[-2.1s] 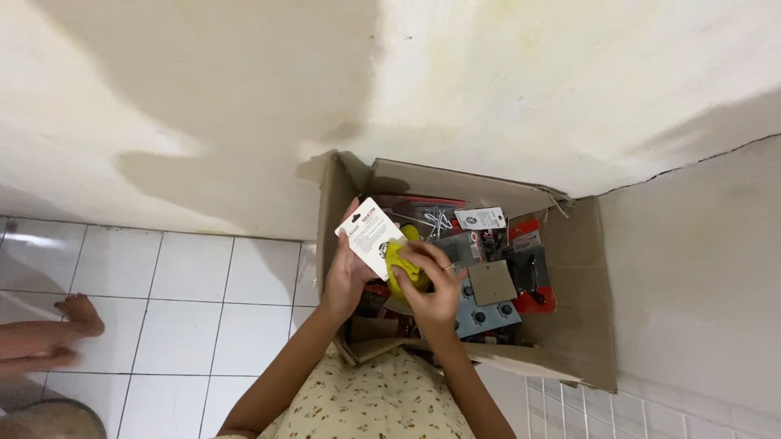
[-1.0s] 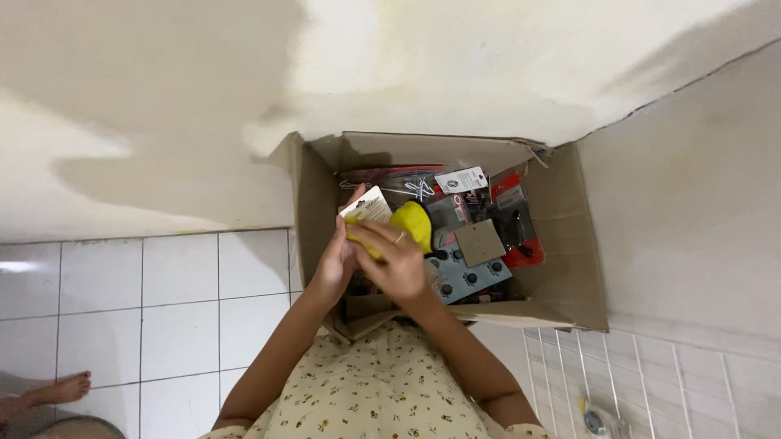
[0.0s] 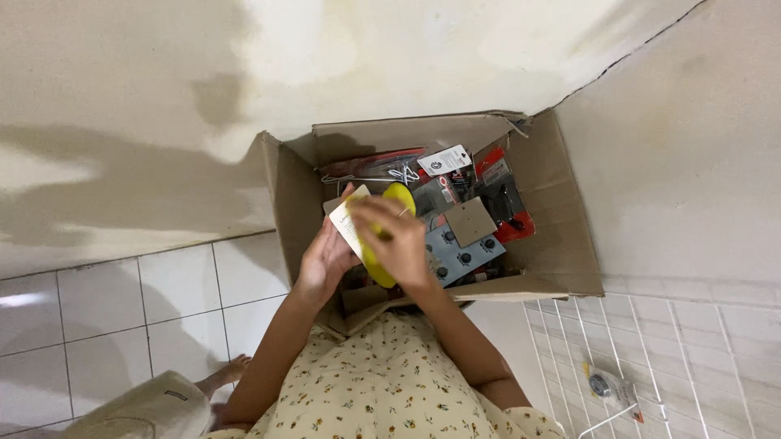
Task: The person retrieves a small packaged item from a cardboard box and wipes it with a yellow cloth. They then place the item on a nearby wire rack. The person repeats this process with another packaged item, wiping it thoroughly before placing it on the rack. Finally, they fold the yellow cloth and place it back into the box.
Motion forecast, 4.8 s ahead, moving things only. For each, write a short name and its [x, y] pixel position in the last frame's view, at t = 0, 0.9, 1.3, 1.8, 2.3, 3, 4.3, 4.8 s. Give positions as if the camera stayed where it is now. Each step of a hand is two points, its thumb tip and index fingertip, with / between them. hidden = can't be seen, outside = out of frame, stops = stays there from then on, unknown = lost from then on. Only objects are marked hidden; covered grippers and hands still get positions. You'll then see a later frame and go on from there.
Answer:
yellow cleaning cloth: [387, 232] [376, 219] [361, 237] [368, 253] [356, 258] [393, 274] [387, 231] [389, 257]
small white carded bearing package: [355, 222] [343, 224] [328, 236] [336, 250] [330, 253] [375, 262] [362, 240] [363, 247]
left hand: [327, 218]/[347, 192] [311, 223]/[334, 198] [300, 238]/[317, 207] [304, 242]/[329, 214] [301, 248]/[323, 223] [341, 248]/[368, 217] [338, 238]/[359, 212] [334, 235]/[355, 208]
right hand: [358, 216]/[354, 204] [337, 237]/[330, 223] [328, 236]/[326, 224] [340, 237]/[340, 220] [336, 254]/[330, 236] [387, 263]/[384, 246] [364, 245]/[363, 234] [377, 251]/[377, 243]

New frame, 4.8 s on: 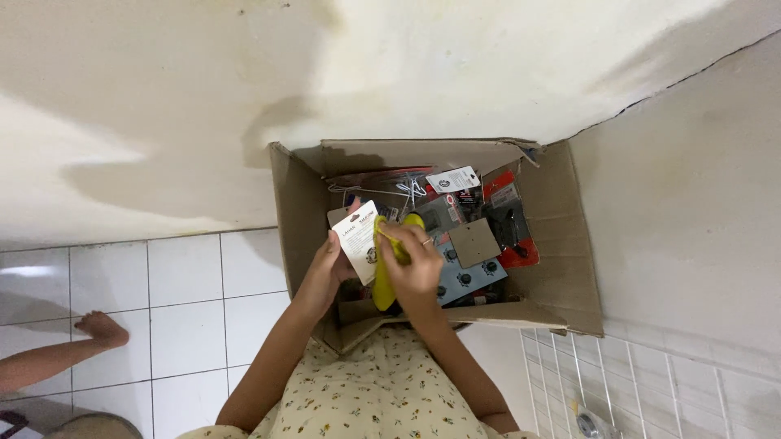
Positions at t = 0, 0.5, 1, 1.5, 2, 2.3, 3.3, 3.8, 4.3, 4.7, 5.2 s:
yellow cleaning cloth: [392, 259] [368, 277] [393, 261] [387, 270] [453, 254] [453, 254] [453, 254] [453, 254] [453, 254] [453, 254] [450, 234]
small white carded bearing package: [360, 241] [364, 236] [358, 263] [340, 265] [468, 392] outside outside outside [704, 356] stops
left hand: [331, 228]/[353, 204] [329, 231]/[354, 203] [327, 238]/[360, 234] [299, 234]/[331, 235] [403, 294]/[424, 322] [496, 419]/[487, 408] outside outside/[634, 438] [556, 403]/[558, 394] [405, 296]/[409, 295] [376, 240]/[383, 241]
right hand: [374, 245]/[373, 237] [354, 255]/[353, 244] [377, 251]/[378, 242] [389, 266]/[387, 256] [411, 344]/[401, 332] [453, 433]/[453, 395] outside outside [485, 420]/[477, 408] [481, 330]/[468, 338] [444, 226]/[444, 209]

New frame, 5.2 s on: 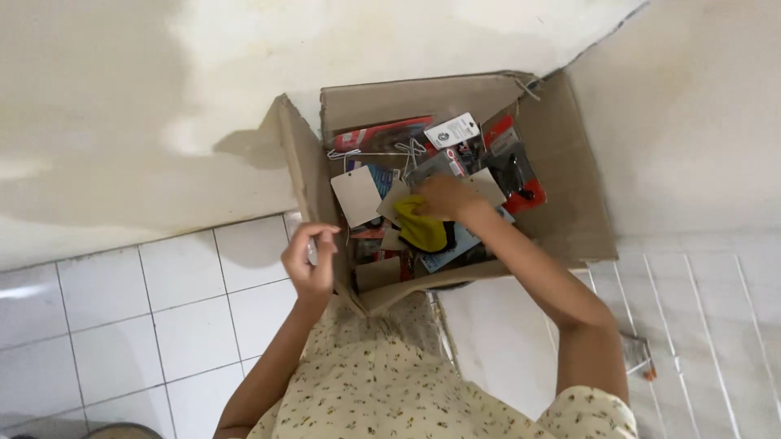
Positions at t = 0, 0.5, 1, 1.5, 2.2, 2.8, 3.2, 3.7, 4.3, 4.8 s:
yellow cleaning cloth: [422, 224] [414, 210] [443, 162] [420, 199] [444, 191] [392, 224] [410, 216] [382, 244] [390, 231] [383, 239]
small white carded bearing package: [451, 130] [451, 130] [454, 132] [373, 210] [388, 215] [380, 210] [373, 217] [377, 204] [382, 205] [376, 206]
left hand: [332, 235]/[340, 236] [302, 197]/[312, 203] [303, 189]/[314, 194] [341, 222]/[356, 184] [381, 216]/[385, 189] [347, 212]/[379, 211] [344, 208]/[376, 198] [340, 206]/[371, 192] [347, 210]/[380, 222] [318, 204]/[373, 200]
right hand: [414, 217]/[415, 199] [411, 209]/[412, 192] [440, 156]/[447, 141] [426, 186]/[418, 175] [427, 208]/[443, 196] [386, 258]/[381, 247] [404, 252]/[398, 239] [394, 261]/[385, 259] [393, 261]/[387, 239] [392, 263]/[390, 252]

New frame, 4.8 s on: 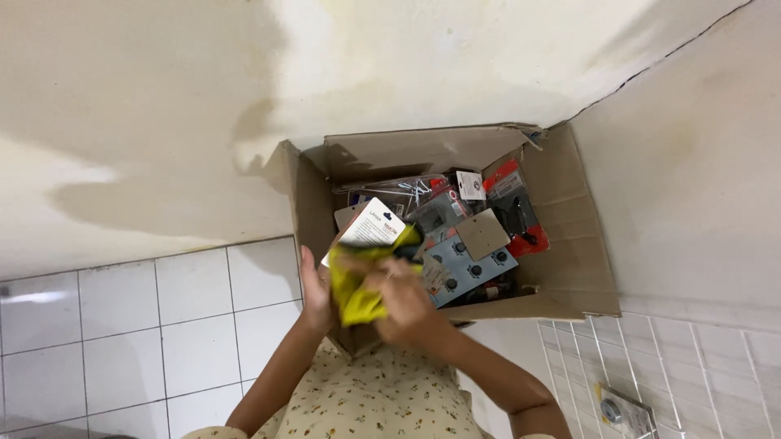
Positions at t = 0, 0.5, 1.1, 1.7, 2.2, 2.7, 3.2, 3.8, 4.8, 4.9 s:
yellow cleaning cloth: [369, 277] [374, 273] [367, 297] [401, 257] [397, 262] [400, 257] [410, 263] [412, 266] [407, 244] [402, 242]
small white carded bearing package: [364, 238] [370, 236] [362, 233] [363, 245] [367, 254] stops
left hand: [301, 248]/[357, 238] [307, 249]/[365, 237] [310, 237]/[350, 222] [318, 233]/[356, 225] [335, 236]/[363, 252] [335, 234]/[367, 238] [332, 234]/[361, 239] [329, 238]/[360, 243] [335, 241]/[366, 257] [336, 241]/[364, 252]
right hand: [378, 302]/[375, 292] [375, 301]/[367, 282] [381, 304]/[371, 284] [413, 286]/[410, 266] [404, 291]/[404, 271] [396, 275]/[406, 254] [402, 269]/[416, 247] [413, 261]/[421, 251] [402, 234]/[410, 221] [399, 234]/[407, 221]

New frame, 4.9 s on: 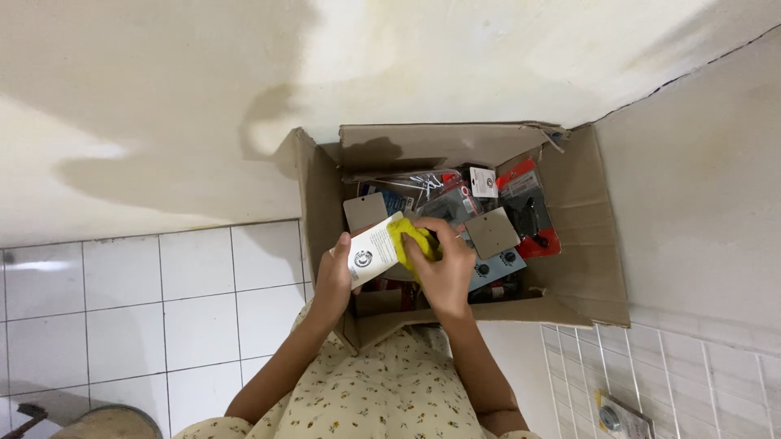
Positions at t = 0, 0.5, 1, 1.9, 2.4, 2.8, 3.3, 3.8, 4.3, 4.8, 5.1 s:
yellow cleaning cloth: [412, 243] [413, 235] [413, 239] [410, 261] [409, 248] [396, 254] [392, 258] [401, 237] [373, 284] [376, 279] [369, 278]
small white carded bearing package: [376, 250] [378, 250] [382, 253] [372, 251] [383, 261] [388, 246] [381, 246] [381, 249] [378, 239] [369, 227] [381, 232]
left hand: [345, 237]/[371, 249] [349, 239]/[376, 236] [353, 240]/[379, 237] [340, 238]/[368, 240] [360, 245]/[380, 268] [354, 246]/[381, 272] [322, 249]/[377, 252] [343, 239]/[377, 244] [343, 242]/[371, 252] [330, 242]/[358, 223] [337, 242]/[370, 213]
right hand: [410, 235]/[419, 222] [408, 231]/[420, 217] [402, 236]/[410, 220] [403, 249]/[414, 239] [401, 246]/[408, 234] [384, 253]/[389, 240] [384, 249]/[386, 236] [394, 237]/[400, 229] [363, 269]/[370, 260] [366, 284]/[372, 271] [359, 276]/[365, 262]

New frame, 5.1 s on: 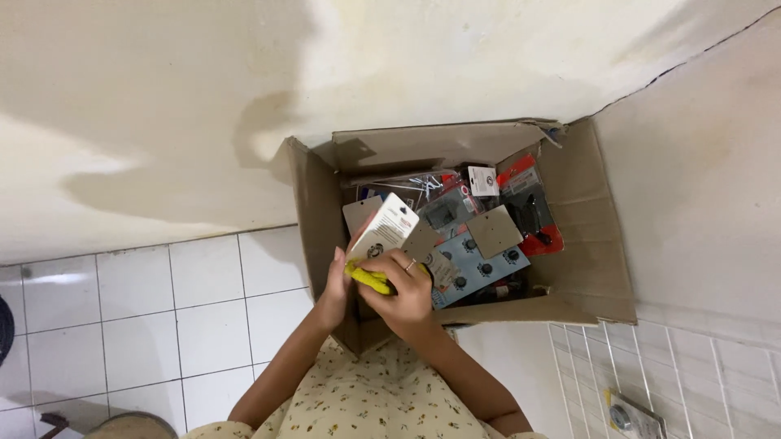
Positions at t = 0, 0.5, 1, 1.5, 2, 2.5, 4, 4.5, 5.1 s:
yellow cleaning cloth: [371, 279] [392, 275] [379, 292] [419, 275] [369, 299] [376, 272] [373, 288] [402, 269] [393, 248]
small white carded bearing package: [382, 233] [372, 242] [396, 248] [369, 260] [359, 273] [354, 273] [351, 267] [364, 278] [363, 267]
left hand: [338, 244]/[371, 215] [329, 241]/[359, 232] [353, 245]/[382, 249] [335, 239]/[346, 225] [323, 241]/[382, 225] [342, 249]/[383, 211] [331, 249]/[367, 210] [345, 258]/[381, 212] [348, 251]/[377, 202]
right hand: [361, 277]/[366, 264] [385, 269]/[391, 259] [374, 273]/[378, 257] [398, 257]/[405, 239] [359, 277]/[361, 260] [367, 272]/[357, 252] [370, 294]/[362, 277] [400, 260]/[402, 243] [391, 240]/[389, 224]

